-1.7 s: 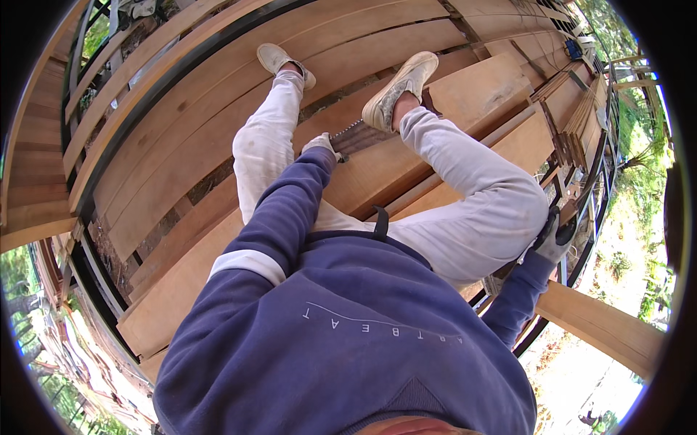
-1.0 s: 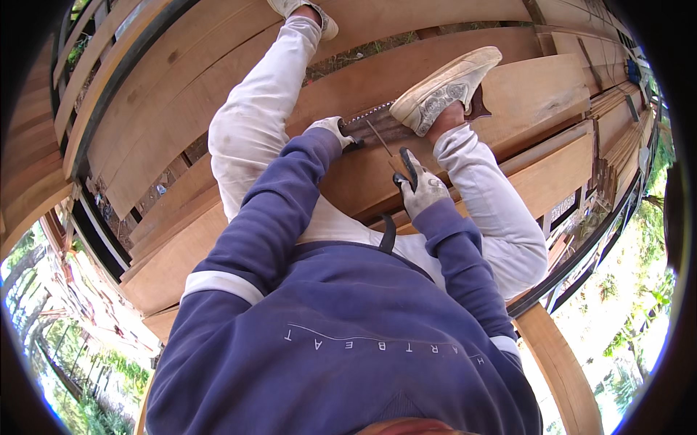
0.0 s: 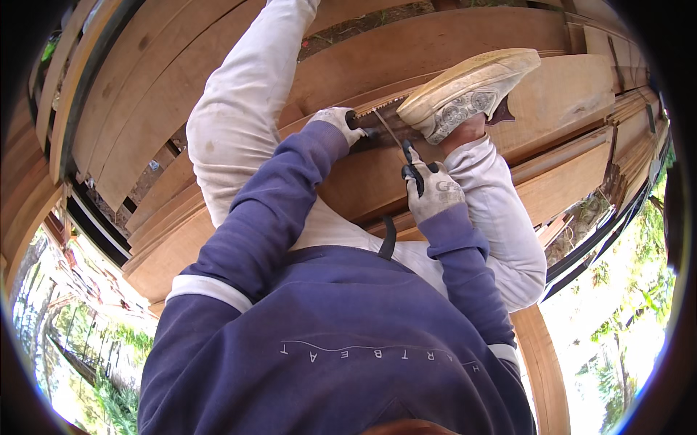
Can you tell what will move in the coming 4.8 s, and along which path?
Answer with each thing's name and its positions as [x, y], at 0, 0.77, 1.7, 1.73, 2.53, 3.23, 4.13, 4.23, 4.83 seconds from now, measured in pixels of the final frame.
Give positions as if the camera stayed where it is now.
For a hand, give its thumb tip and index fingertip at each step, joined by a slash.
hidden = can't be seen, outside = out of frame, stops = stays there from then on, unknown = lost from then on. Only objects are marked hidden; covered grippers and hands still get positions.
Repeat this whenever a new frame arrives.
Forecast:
rusty hand saw with red-brown handle: [390, 122] [387, 120] [372, 118] [370, 119] [387, 120] [380, 117] [380, 123] [368, 123] [386, 111]
metal file with wooden handle: [399, 145] [406, 142] [376, 109] [376, 108] [398, 140] [397, 113] [388, 131] [376, 112] [400, 138]
left hand: [363, 133]/[352, 124] [357, 89]/[353, 94] [358, 81]/[356, 88] [357, 78]/[358, 86] [369, 97]/[364, 103] [351, 62]/[358, 75] [363, 92]/[361, 99] [356, 82]/[355, 89] [363, 89]/[355, 96]
right hand: [415, 180]/[416, 158] [422, 174]/[425, 157] [388, 141]/[392, 127] [389, 141]/[394, 125] [413, 173]/[418, 152] [408, 152]/[413, 129] [398, 158]/[403, 137] [388, 144]/[393, 124] [414, 172]/[417, 149]

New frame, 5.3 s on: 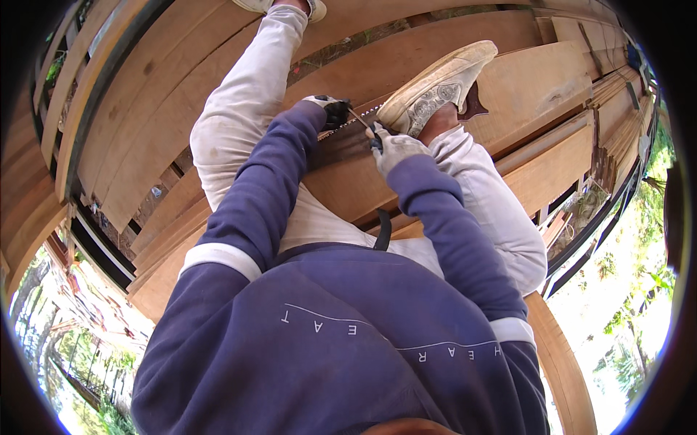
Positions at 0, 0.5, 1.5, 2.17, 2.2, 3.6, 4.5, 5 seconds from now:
rusty hand saw with red-brown handle: [360, 128] [377, 122] [372, 127] [376, 125] [375, 125] [378, 121] stops
metal file with wooden handle: [367, 127] [390, 146] [378, 118] [382, 146] [381, 146] [377, 146] [370, 139] [369, 151]
left hand: [347, 98]/[346, 109] [355, 133]/[344, 125] [345, 129]/[338, 119] [344, 150]/[331, 138] [343, 150]/[331, 138] [350, 144]/[339, 130] [340, 148]/[327, 132] [337, 149]/[326, 138]
right hand: [377, 147]/[382, 134] [403, 170]/[408, 150] [391, 152]/[395, 123] [396, 171]/[400, 154] [395, 172]/[399, 154] [391, 168]/[394, 144] [385, 165]/[388, 137] [383, 178]/[387, 162]

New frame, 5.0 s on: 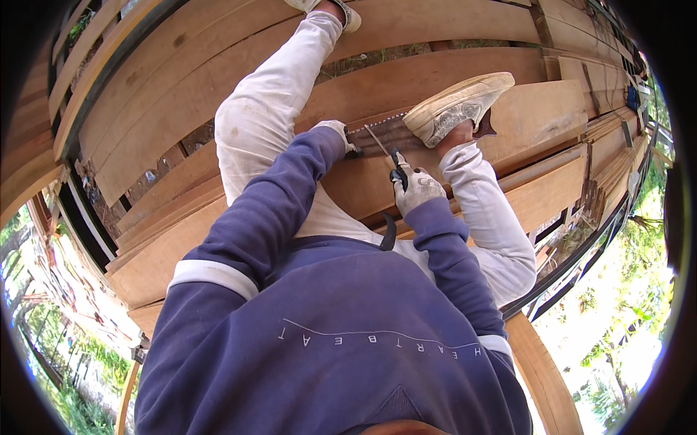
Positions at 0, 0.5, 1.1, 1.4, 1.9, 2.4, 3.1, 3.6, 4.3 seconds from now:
metal file with wooden handle: [388, 154] [382, 157] [358, 123] [381, 158] [374, 151] [380, 154] [360, 135] [374, 158] [355, 139]
left hand: [354, 151]/[343, 140] [354, 151]/[340, 142] [353, 151]/[342, 141] [347, 152]/[335, 138] [345, 157]/[333, 143] [339, 156]/[326, 144] [341, 159]/[329, 144] [343, 153]/[328, 139] [336, 155]/[331, 145]
right hand: [398, 181]/[403, 167] [394, 183]/[398, 168] [371, 141]/[375, 126] [393, 178]/[400, 163] [382, 168]/[386, 157] [388, 174]/[393, 159] [366, 153]/[371, 140] [383, 180]/[390, 165] [365, 155]/[369, 137]

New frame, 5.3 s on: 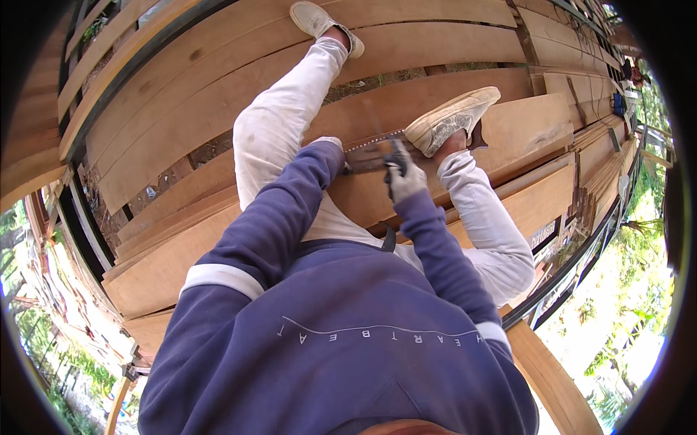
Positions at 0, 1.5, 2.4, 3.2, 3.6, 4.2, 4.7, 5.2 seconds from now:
rusty hand saw with red-brown handle: [383, 151] [416, 129] [434, 151] [448, 161] [453, 161] [467, 154] [456, 131] [457, 125]
metal file with wooden handle: [383, 141] [410, 163] [458, 163] [482, 176] [491, 181] [476, 178] [448, 163] [446, 160]
left hand: [345, 167]/[333, 156] [350, 152]/[344, 133] [384, 175]/[386, 168] [397, 209]/[400, 211] [389, 210]/[392, 212] [391, 218]/[395, 201] [413, 164]/[407, 161] [419, 159]/[412, 156]
right hand: [390, 167]/[393, 147] [392, 193]/[394, 183] [442, 164]/[442, 164] [449, 174]/[453, 172] [456, 179]/[456, 172] [461, 174]/[465, 171] [430, 183]/[441, 171] [429, 180]/[433, 170]

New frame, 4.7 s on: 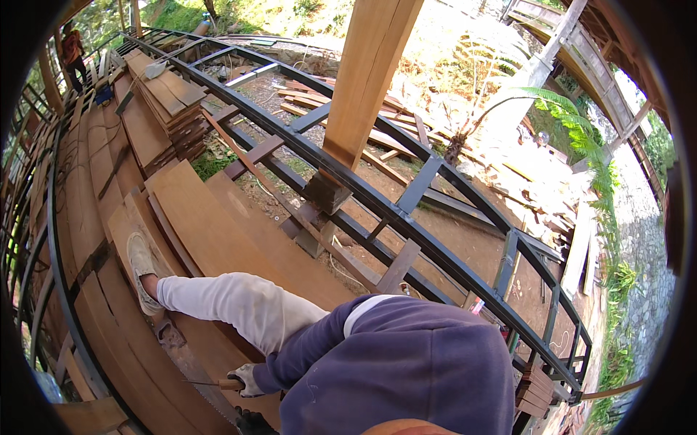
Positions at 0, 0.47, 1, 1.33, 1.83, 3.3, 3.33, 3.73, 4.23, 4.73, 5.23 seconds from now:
rusty hand saw with red-brown handle: [198, 377] [194, 377] [194, 376] [193, 375] [194, 375] [198, 375] [198, 373] [202, 373] [203, 371] [206, 364] [213, 427]
left hand: [241, 402]/[243, 395] [235, 397]/[237, 391] [235, 398]/[238, 393] [235, 398]/[238, 393] [234, 396]/[238, 392] [239, 407]/[239, 398] [239, 405]/[239, 397] [237, 397]/[241, 391] [238, 400]/[243, 395] [255, 398]/[256, 396] outside
right hand: [243, 395]/[230, 379] [242, 392]/[234, 385] [243, 393]/[236, 386] [242, 392]/[236, 385] [244, 395]/[235, 386] [245, 393]/[238, 388] [244, 391]/[238, 386] [245, 386]/[240, 379] [231, 389]/[226, 384] [233, 385]/[227, 375] [227, 380]/[209, 346]

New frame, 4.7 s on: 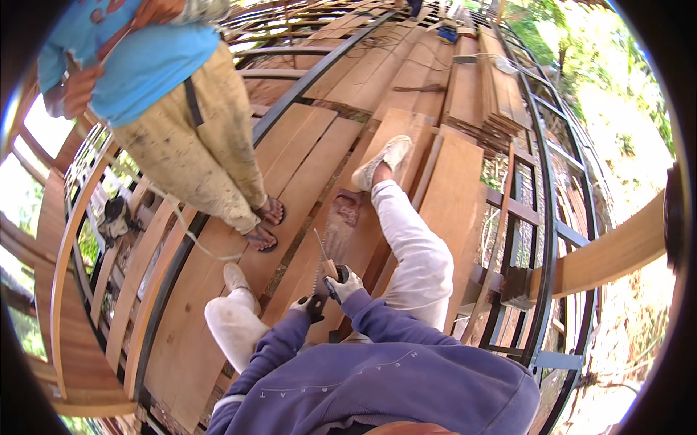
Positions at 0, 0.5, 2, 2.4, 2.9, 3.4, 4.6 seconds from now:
rusty hand saw with red-brown handle: [332, 248] [288, 268] [350, 225] [333, 225] [328, 237] [326, 250] [337, 256]
metal file with wooden handle: [327, 262] [339, 266] [312, 273] [300, 269] hidden hidden hidden
left hand: [315, 299]/[316, 300] [252, 301]/[259, 302] [324, 284]/[303, 270] [301, 282]/[292, 273] [283, 253]/[279, 258] unknown
right hand: [328, 278]/[335, 270] [332, 271]/[360, 247] [358, 256]/[358, 256] [345, 254]/[342, 258] [331, 274]/[334, 273] [334, 293]/[338, 288] [330, 289]/[340, 288]

